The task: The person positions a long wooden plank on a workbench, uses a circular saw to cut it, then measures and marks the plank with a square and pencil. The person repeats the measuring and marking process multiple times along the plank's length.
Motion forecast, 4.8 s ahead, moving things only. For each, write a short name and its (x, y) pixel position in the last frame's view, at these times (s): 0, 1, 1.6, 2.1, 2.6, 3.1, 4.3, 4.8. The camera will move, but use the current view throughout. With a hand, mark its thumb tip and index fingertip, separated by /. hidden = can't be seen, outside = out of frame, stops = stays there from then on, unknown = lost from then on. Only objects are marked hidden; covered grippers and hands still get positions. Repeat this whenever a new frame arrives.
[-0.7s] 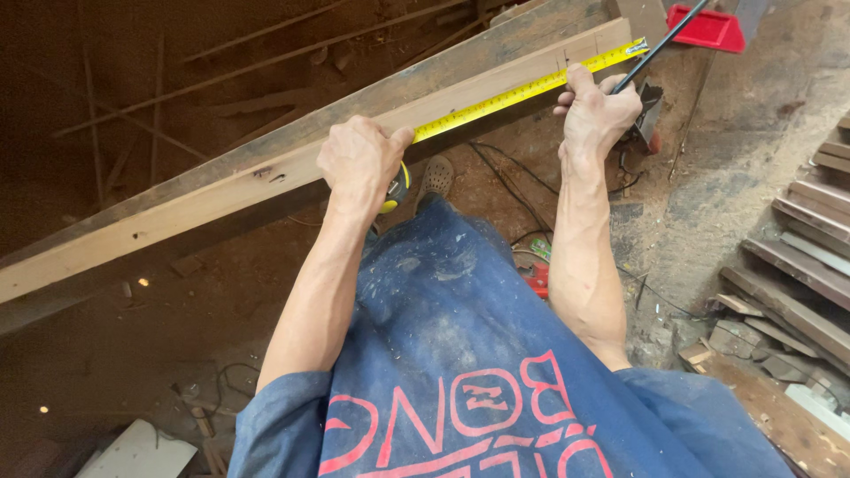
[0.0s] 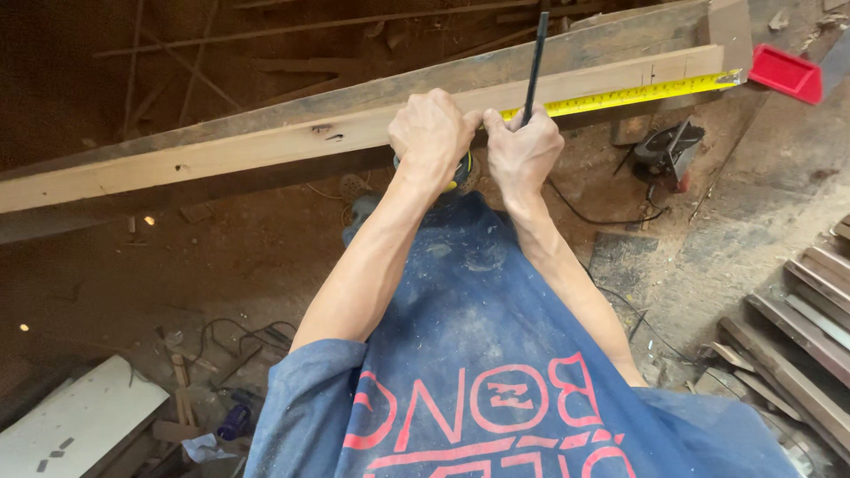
yellow and black tape measure: (458, 173) (271, 197) (281, 194) (255, 188) (188, 209) (195, 208) (189, 210) (185, 210)
dark pencil: (535, 69) (543, 70) (301, 102) (295, 101) (305, 98) (291, 103) (240, 140) (237, 141)
left hand: (482, 113)/(448, 119) (286, 151)/(262, 156) (286, 149)/(262, 154) (283, 149)/(266, 154) (188, 168)/(173, 173) (194, 167)/(176, 170) stops
right hand: (489, 109)/(513, 129) (501, 111)/(514, 130) (308, 142)/(328, 144) (297, 143)/(312, 147) (309, 144)/(320, 151) (286, 134)/(303, 149) (214, 157)/(220, 151) (212, 155)/(217, 151)

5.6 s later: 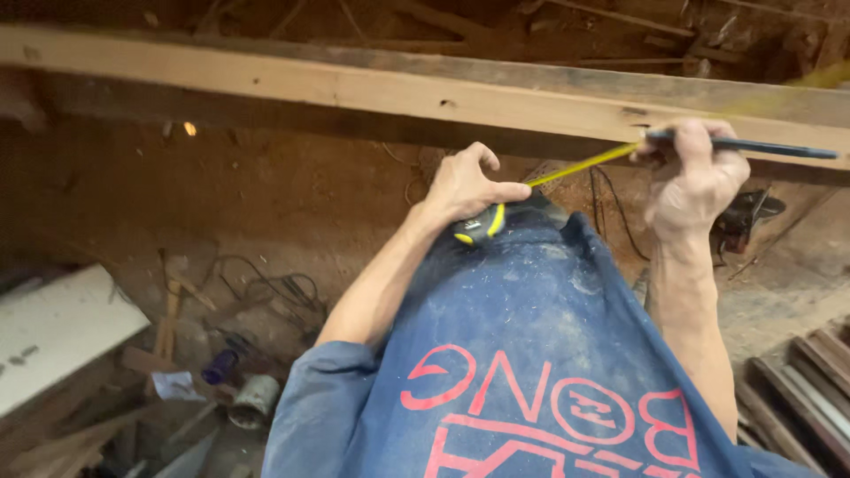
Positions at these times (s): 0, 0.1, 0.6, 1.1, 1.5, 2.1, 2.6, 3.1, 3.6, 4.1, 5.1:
yellow and black tape measure: (479, 223) (515, 219) (842, 221) outside outside hidden hidden hidden hidden hidden hidden
dark pencil: (744, 145) (795, 162) outside outside outside (613, 185) (517, 153) (595, 197) (541, 176) (527, 146) (550, 196)
metal try square with red handle: hidden hidden outside outside outside (587, 142) (501, 87) (505, 83) (506, 83) (506, 82) (513, 74)
left hand: (525, 193)/(492, 167) (568, 186)/(526, 156) outside outside outside (512, 108)/(495, 114) (431, 162)/(487, 126) (436, 160)/(491, 128) (435, 160)/(491, 128) (437, 163)/(490, 128) (440, 153)/(487, 122)
right hand: (696, 122)/(677, 136) (766, 150)/(723, 167) outside outside outside (560, 198)/(568, 195) (471, 143)/(475, 143) (572, 187)/(547, 183) (527, 150)/(532, 141) (517, 124)/(525, 113) (533, 172)/(528, 174)

